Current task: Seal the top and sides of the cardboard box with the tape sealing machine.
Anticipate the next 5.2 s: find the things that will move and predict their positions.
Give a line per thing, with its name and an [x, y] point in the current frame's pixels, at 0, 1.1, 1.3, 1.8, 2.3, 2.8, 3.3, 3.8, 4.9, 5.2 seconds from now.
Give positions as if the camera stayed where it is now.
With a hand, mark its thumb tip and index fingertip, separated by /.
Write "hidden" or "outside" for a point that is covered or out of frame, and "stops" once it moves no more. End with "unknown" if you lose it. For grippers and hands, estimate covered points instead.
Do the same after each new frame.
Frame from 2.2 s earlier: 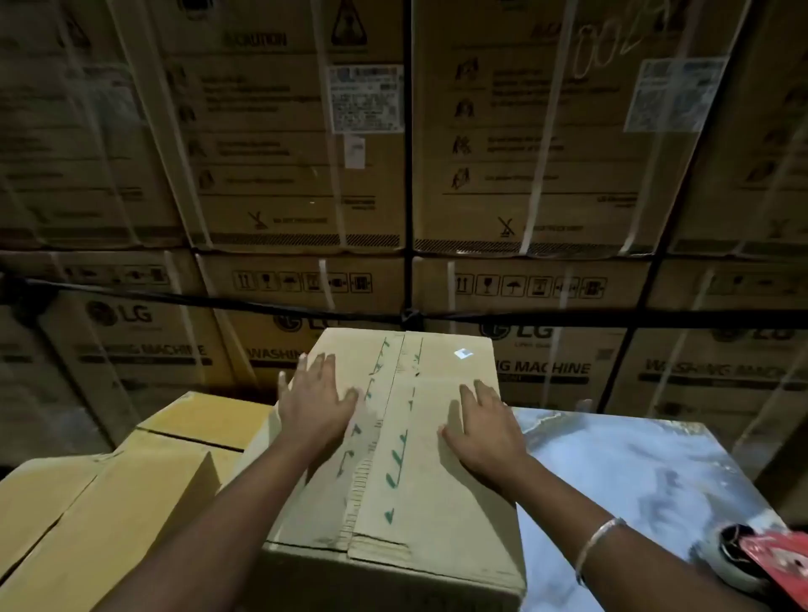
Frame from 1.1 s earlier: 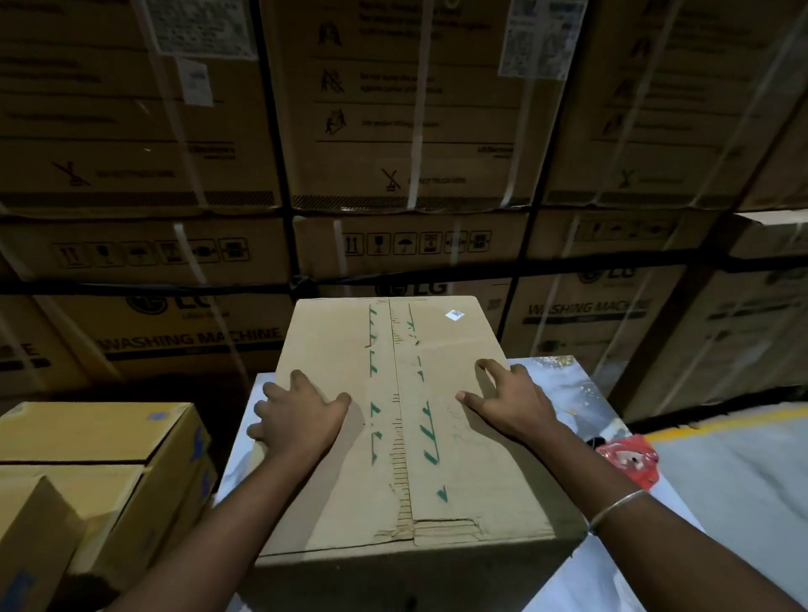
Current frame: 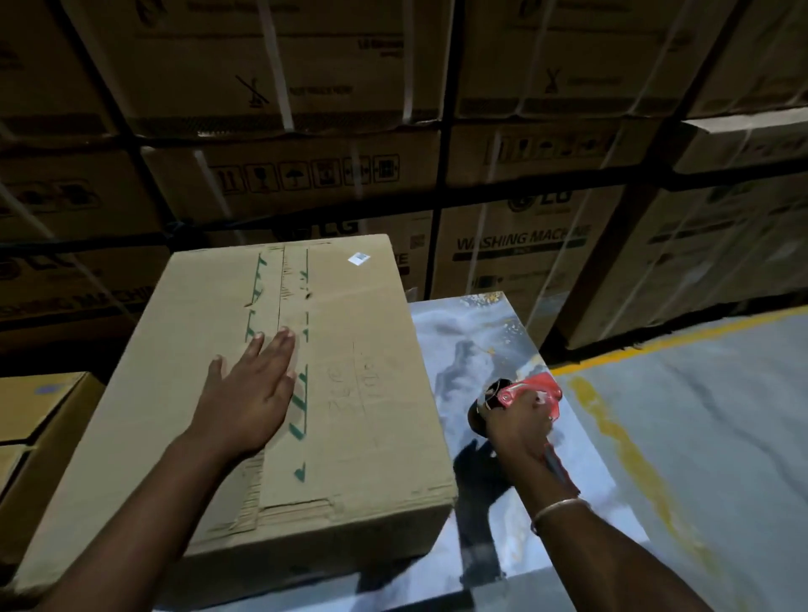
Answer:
red and black tape dispenser: [524, 406] [492, 352] [484, 284] [326, 270] [299, 289] [318, 290] [319, 290] [318, 289] [300, 283] [294, 271]
left hand: [287, 368]/[286, 327] [290, 369]/[296, 330] [289, 372]/[295, 331] [284, 373]/[293, 331] [246, 289]/[247, 267] [261, 291]/[268, 283] [243, 250]/[279, 312] [257, 274]/[279, 297] [260, 282]/[256, 282] [263, 249]/[267, 252]
right hand: [489, 411]/[522, 401] [477, 359]/[476, 392] [468, 299]/[462, 330] [322, 272]/[297, 313] [278, 294]/[283, 327] [319, 288]/[292, 324] [319, 289]/[290, 324] [315, 290]/[287, 326] [291, 288]/[273, 330] [279, 275]/[270, 314]

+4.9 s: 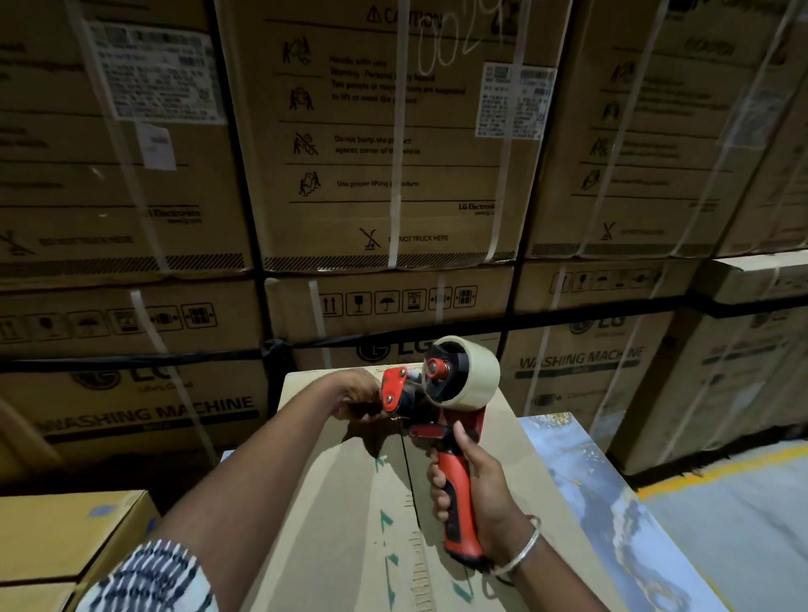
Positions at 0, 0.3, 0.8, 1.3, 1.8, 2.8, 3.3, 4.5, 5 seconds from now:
cardboard box with green markings: [407, 507] [407, 507] [407, 507] [407, 507] [407, 507] [407, 526] [414, 507] [415, 491] [412, 490]
red and black tape dispenser: [448, 416] [436, 402] [420, 390] [414, 383] [410, 385] [415, 440] [412, 405] [428, 411] [456, 457]
left hand: [383, 408]/[386, 410] [381, 375]/[388, 379] [382, 352]/[386, 360] [382, 359]/[386, 360] [382, 357]/[387, 361] [394, 408]/[404, 398] [381, 392]/[390, 376] [397, 393]/[407, 373] [400, 387]/[410, 362]
right hand: [449, 424]/[433, 468] [433, 410]/[422, 448] [417, 397]/[407, 436] [409, 389]/[399, 425] [408, 388]/[400, 426] [415, 448]/[407, 492] [413, 409]/[410, 449] [431, 417]/[428, 458] [461, 469]/[461, 518]

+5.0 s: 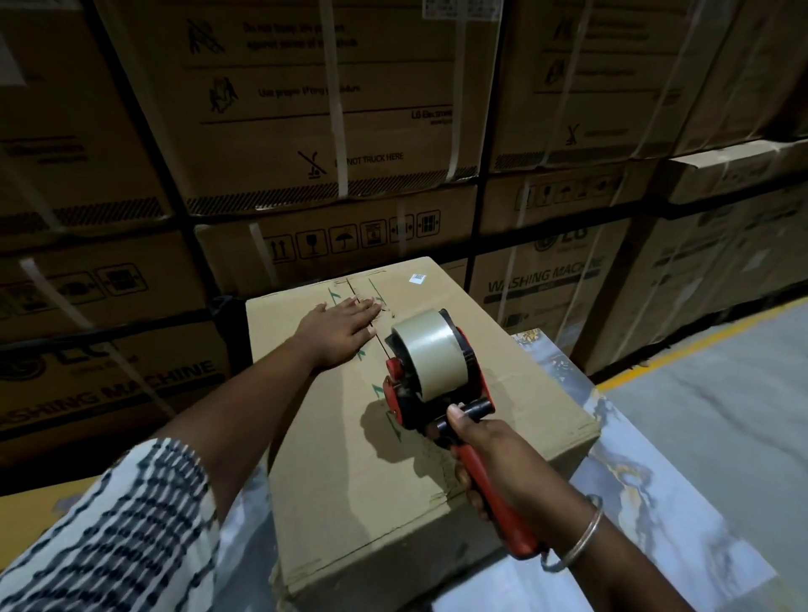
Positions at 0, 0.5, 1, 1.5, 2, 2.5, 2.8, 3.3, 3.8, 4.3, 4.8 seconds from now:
cardboard box with green markings: [398, 429] [397, 426] [392, 425] [386, 430] [390, 448] [421, 454] [436, 460] [444, 463] stops
red and black tape dispenser: [442, 394] [436, 383] [470, 420] [476, 432] [508, 475] [529, 534] [536, 552] [528, 575] [550, 595] [550, 601] [540, 587]
left hand: [371, 328]/[377, 300] [395, 362]/[404, 353] [405, 354]/[412, 336] [421, 388]/[434, 365] [450, 422]/[455, 402] [453, 419]/[468, 393] [463, 435]/[481, 410] [482, 460]/[492, 437] [476, 471]/[498, 459] [503, 487]/[494, 476] [498, 493]/[488, 478]
right hand: [448, 405]/[454, 453] [440, 392]/[445, 440] [481, 439]/[477, 479] [485, 454]/[487, 503] [521, 503]/[523, 558] [550, 580]/outside [559, 611]/[536, 611] outside outside outside outside

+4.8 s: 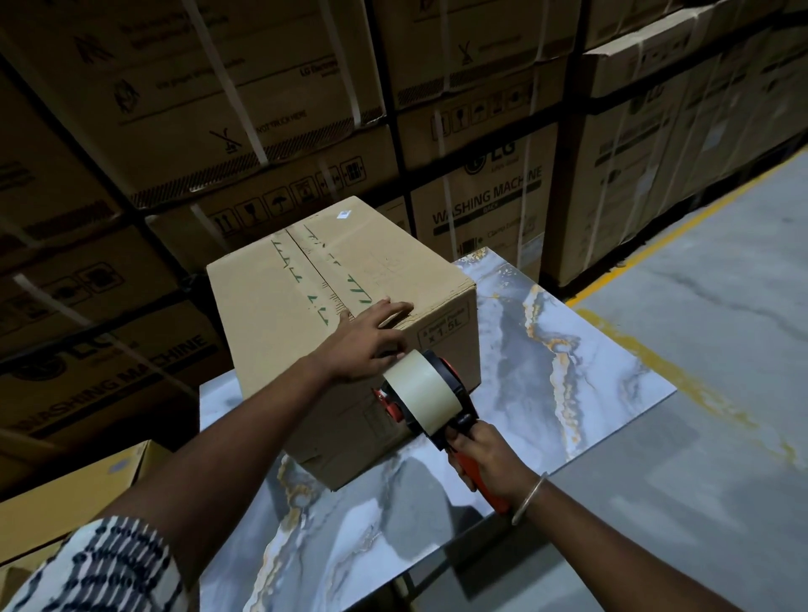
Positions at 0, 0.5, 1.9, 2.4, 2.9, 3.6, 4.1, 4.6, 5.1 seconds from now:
cardboard box with green markings: [343, 331] [345, 329] [341, 333] [341, 333] [357, 344] [359, 353] [359, 357] [359, 345] [409, 323]
red and black tape dispenser: [432, 406] [426, 400] [482, 374] [477, 335] [422, 273] [388, 275] [385, 279] [325, 287] [258, 301]
left hand: [402, 355]/[401, 351] [395, 357]/[404, 348] [414, 342]/[375, 280] [402, 339]/[368, 301] [383, 384]/[371, 331] [344, 391]/[315, 415] [357, 365]/[319, 425] [309, 365]/[293, 388] [310, 368]/[304, 362]
right hand: [438, 429]/[452, 451] [435, 422]/[448, 445] [482, 392]/[482, 424] [480, 359]/[477, 385] [426, 292]/[415, 330] [392, 288]/[390, 334] [386, 296]/[381, 337] [329, 296]/[334, 339] [268, 304]/[273, 344]

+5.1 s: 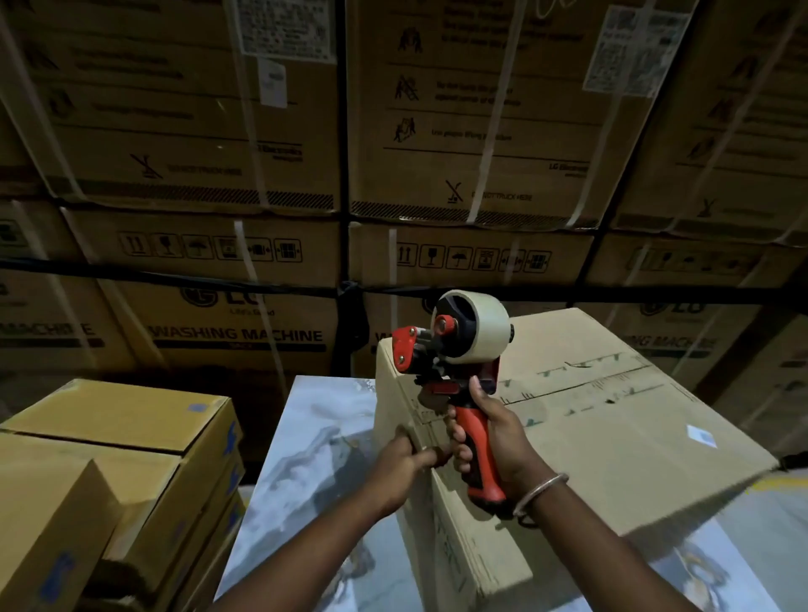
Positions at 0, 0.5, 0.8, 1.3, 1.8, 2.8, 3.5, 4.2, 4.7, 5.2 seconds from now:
red and black tape dispenser: [458, 368] [470, 368] [471, 370] [470, 371] [460, 367] [434, 365] [429, 366] [427, 366] [428, 376] [443, 411]
left hand: [460, 455]/[441, 436] [388, 362]/[396, 379] [413, 343]/[421, 364] [400, 340]/[418, 376] [389, 364]/[398, 362] [381, 320]/[382, 333] [378, 328]/[379, 338] [387, 336]/[384, 348] [385, 335]/[377, 348] [394, 332]/[396, 330]
right hand: [468, 378]/[449, 417] [481, 380]/[458, 418] [481, 378]/[458, 418] [481, 381]/[459, 420] [470, 378]/[452, 420] [435, 375]/[424, 423] [433, 374]/[426, 415] [429, 373]/[425, 415] [430, 386]/[433, 432] [448, 424]/[451, 477]

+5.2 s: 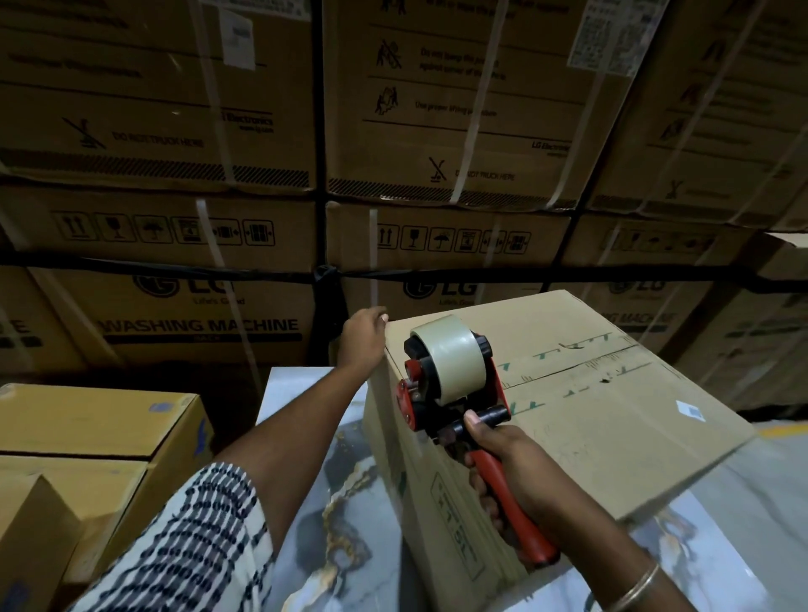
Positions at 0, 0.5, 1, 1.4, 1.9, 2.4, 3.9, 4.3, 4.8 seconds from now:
cardboard box with green markings: [537, 429] [539, 427] [540, 420] [538, 423] [537, 421] [551, 400] stops
red and black tape dispenser: [454, 397] [455, 391] [460, 368] [480, 406] [484, 407] [515, 376] [596, 473] [598, 485] [610, 521]
left hand: [383, 317]/[384, 316] [381, 327]/[392, 332] [392, 312]/[397, 319] [396, 313]/[392, 305] [429, 375]/[429, 335] [460, 354]/[456, 323] [496, 392]/[508, 379] [534, 429]/[530, 389] [530, 453]/[540, 436]
right hand: [463, 410]/[465, 465] [466, 407]/[466, 458] [467, 380]/[472, 427] [487, 425]/[493, 476] [488, 423]/[494, 475] [520, 388]/[525, 436] [618, 503]/[624, 559] [618, 512]/[635, 573] [632, 559]/outside

